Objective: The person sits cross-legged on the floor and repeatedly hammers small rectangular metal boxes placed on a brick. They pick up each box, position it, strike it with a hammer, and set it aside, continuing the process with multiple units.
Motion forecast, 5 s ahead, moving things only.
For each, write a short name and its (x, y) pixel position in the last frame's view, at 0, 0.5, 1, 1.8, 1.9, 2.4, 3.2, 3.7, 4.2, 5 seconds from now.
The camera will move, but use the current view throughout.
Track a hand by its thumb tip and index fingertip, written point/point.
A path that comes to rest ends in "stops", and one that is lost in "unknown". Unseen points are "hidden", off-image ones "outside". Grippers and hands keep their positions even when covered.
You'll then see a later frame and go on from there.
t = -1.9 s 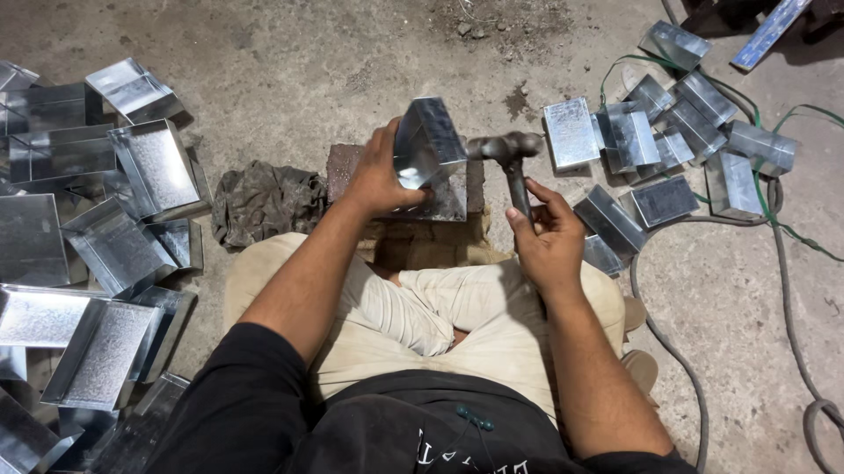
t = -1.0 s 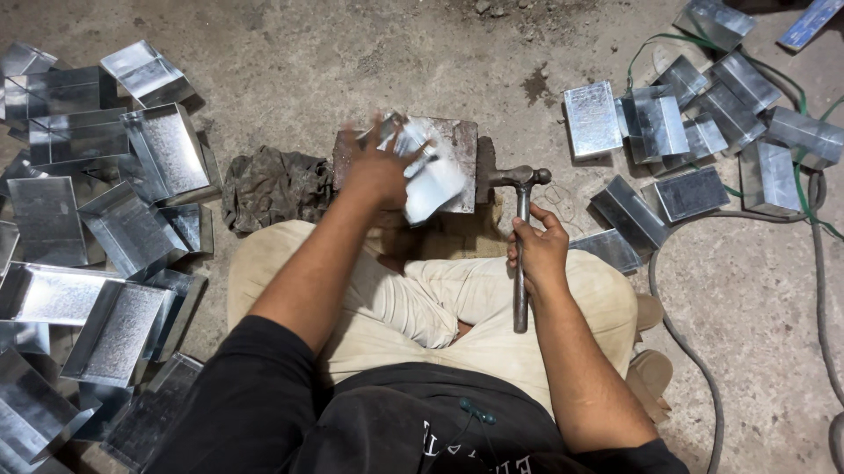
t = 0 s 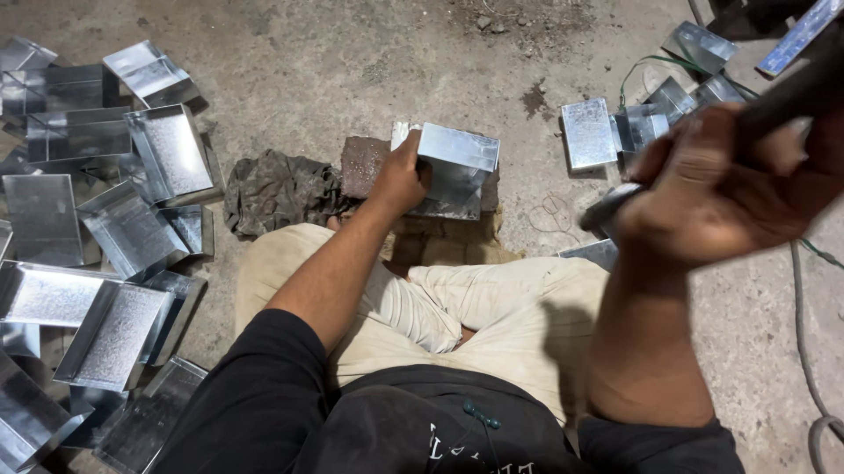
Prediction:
ball-peen hammer: (765, 118) (551, 116) (507, 173) (523, 183) (529, 163) (498, 159) (487, 208) (562, 176) (486, 181) (547, 183)
rectangular sheet-metal box: (456, 165) (431, 162) (416, 158) (417, 173) (417, 174) (416, 178) (416, 175) (395, 199) (385, 195) (441, 138)
left hand: (425, 165)/(424, 129) (414, 160)/(433, 140) (420, 153)/(427, 150) (424, 177)/(416, 137) (433, 185)/(417, 138) (428, 177)/(418, 143) (414, 211)/(415, 137) (415, 194)/(383, 157) (407, 182)/(373, 150) (447, 192)/(418, 108)
right hand: (639, 131)/(678, 114) (544, 166)/(571, 114) (508, 201)/(516, 174) (519, 208)/(535, 176) (526, 194)/(543, 164) (499, 183)/(506, 161) (491, 229)/(497, 206) (557, 206)/(577, 180) (489, 212)/(497, 183) (542, 218)/(560, 187)

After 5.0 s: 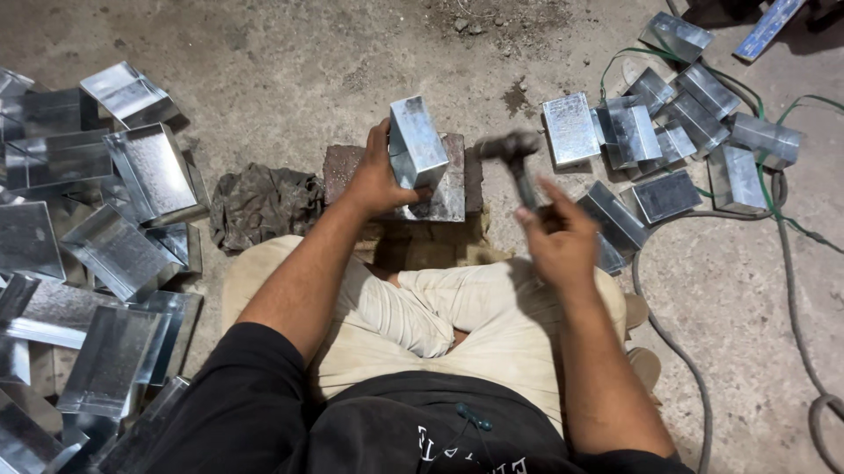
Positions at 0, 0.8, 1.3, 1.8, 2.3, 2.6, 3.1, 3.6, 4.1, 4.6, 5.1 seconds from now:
ball-peen hammer: (522, 179) (495, 179) (483, 189) (492, 214) (501, 220) (481, 198) (444, 216) (464, 221) (470, 230) (474, 230) (467, 231)
rectangular sheet-metal box: (417, 142) (423, 141) (398, 177) (378, 178) (393, 172) (396, 166) (393, 168) (388, 167) (393, 178) (388, 144) (462, 85)
left hand: (427, 195)/(391, 115) (423, 196)/(390, 115) (396, 217)/(390, 142) (414, 175)/(373, 139) (366, 179)/(342, 139) (359, 174)/(362, 150) (357, 172)/(361, 151) (358, 175)/(352, 156) (368, 169)/(366, 156) (362, 153)/(376, 125) (464, 109)/(464, 107)
right hand: (521, 214)/(536, 183) (498, 212)/(507, 182) (481, 215)/(490, 193) (487, 222)/(494, 206) (491, 222)/(502, 206) (482, 232)/(492, 206) (450, 243)/(453, 215) (465, 237)/(474, 210) (469, 233)/(471, 221) (468, 236)/(473, 220) (459, 235)/(474, 216)

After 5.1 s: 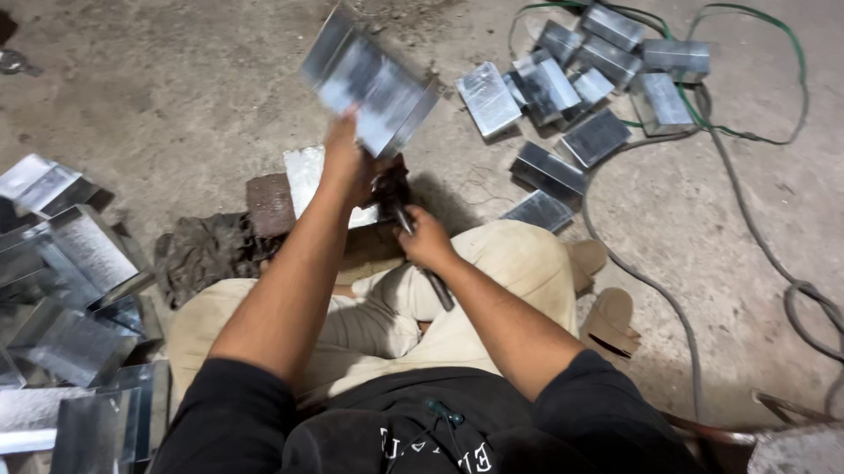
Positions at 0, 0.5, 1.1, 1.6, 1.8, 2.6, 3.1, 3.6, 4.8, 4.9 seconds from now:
ball-peen hammer: (405, 224) (385, 211) (409, 188) (416, 215) (412, 221) (390, 132) (381, 160) (397, 161) (300, 74) (300, 115)
rectangular sheet-metal box: (369, 86) (570, 59) stops
rectangular sheet-metal box: (95, 432) (95, 432) (105, 423) (96, 386) (110, 282) (302, 168) (300, 171) (311, 196) (333, 145) (333, 147)
left hand: (351, 110)/(359, 107) (257, 223)/(252, 202) (122, 388)/(115, 397) (112, 373)/(103, 375) (151, 297)/(148, 285) (323, 218)/(289, 144) (314, 219)/(290, 146) (334, 200)/(301, 156) (323, 163)/(304, 134) (322, 162)/(304, 133)
right hand: (397, 230)/(408, 208) (386, 230)/(394, 205) (410, 204)/(411, 184) (408, 205)/(407, 209) (402, 211)/(399, 221) (402, 196)/(405, 155) (401, 204)/(396, 170) (415, 204)/(415, 171) (334, 139)/(323, 99) (340, 155)/(325, 116)

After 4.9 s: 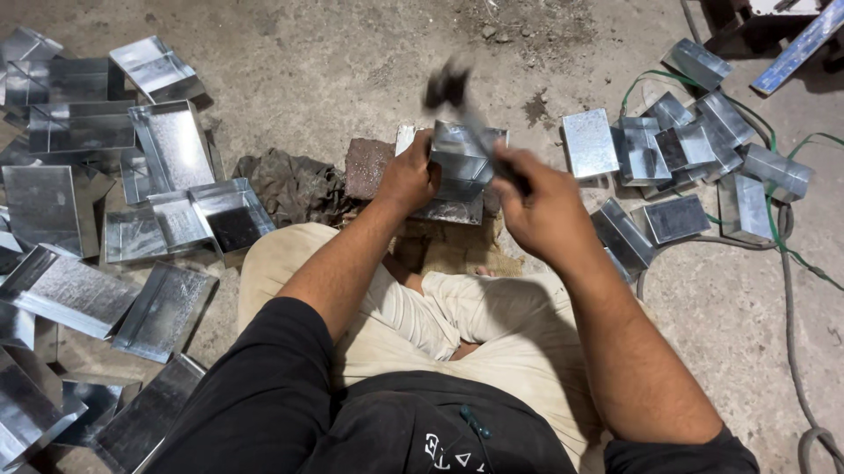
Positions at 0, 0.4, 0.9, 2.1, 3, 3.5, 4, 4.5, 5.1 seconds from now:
ball-peen hammer: (475, 129) (584, 144) (503, 177) (491, 116) (503, 204) (779, 237) (537, 186) (791, 260) (517, 181)
rectangular sheet-metal box: (467, 161) (425, 159) (415, 156) (455, 156) (421, 166) (413, 193) (413, 189) (441, 143) (438, 140)
left hand: (434, 164)/(431, 132) (426, 155)/(434, 147) (424, 154)/(433, 145) (422, 156)/(419, 130) (445, 167)/(418, 130) (425, 187)/(402, 186) (419, 195)/(386, 138) (440, 194)/(412, 112) (442, 194)/(406, 108)
right hand: (494, 181)/(499, 139) (558, 200)/(588, 164) (508, 210)/(516, 174) (500, 175)/(515, 127) (511, 233)/(519, 204) (711, 247)/(756, 236) (534, 232)/(547, 203) (742, 251)/(793, 228) (533, 222)/(542, 193)

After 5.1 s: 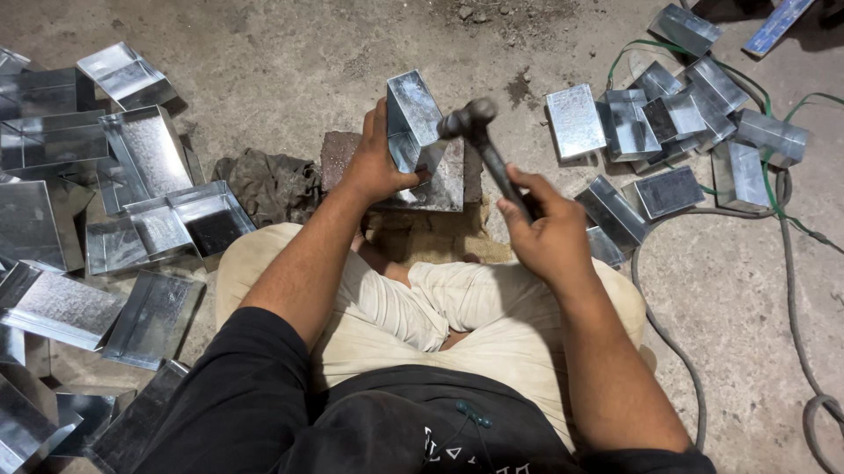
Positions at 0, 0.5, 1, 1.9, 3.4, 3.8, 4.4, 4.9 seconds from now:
ball-peen hammer: (491, 158) (518, 169) (483, 179) (513, 168) (506, 186) (571, 137) (512, 151) (490, 180)
rectangular sheet-metal box: (414, 124) (397, 145) (395, 151) (382, 143) (387, 168) (385, 151) (387, 154) (395, 162)
left hand: (424, 179)/(378, 93) (391, 192)/(382, 113) (387, 201)/(379, 120) (379, 148)/(391, 126) (384, 142)/(389, 139) (404, 147)/(374, 113) (403, 150)/(378, 114) (413, 198)/(382, 126)
right hand: (510, 199)/(518, 168) (514, 209)/(528, 181) (490, 214)/(498, 185) (511, 214)/(529, 178) (499, 210)/(516, 176) (549, 184)/(572, 166) (504, 197)/(518, 174) (489, 207)/(499, 178)

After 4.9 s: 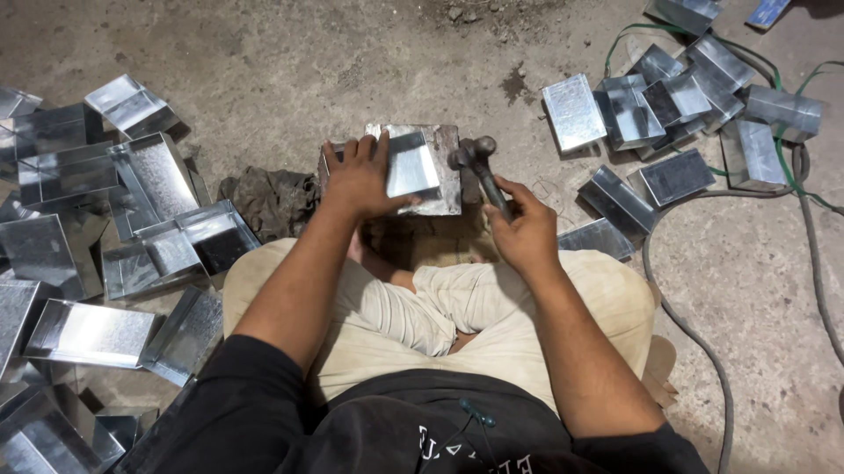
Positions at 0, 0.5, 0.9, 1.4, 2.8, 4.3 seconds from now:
ball-peen hammer: (487, 180) (688, 124) (484, 177) (660, 93) (488, 169) (535, 145)
rectangular sheet-metal box: (393, 169) (389, 194) (381, 181) (411, 138) (426, 141) (424, 159)
left hand: (412, 203)/(378, 135) (410, 175)/(366, 146) (395, 159)/(366, 154) (428, 193)/(384, 106) (437, 192)/(392, 113) (399, 168)/(384, 131)
right hand: (488, 207)/(496, 177) (629, 180)/(680, 151) (483, 203)/(491, 174) (627, 154)/(656, 132) (492, 197)/(499, 167) (534, 186)/(550, 144)

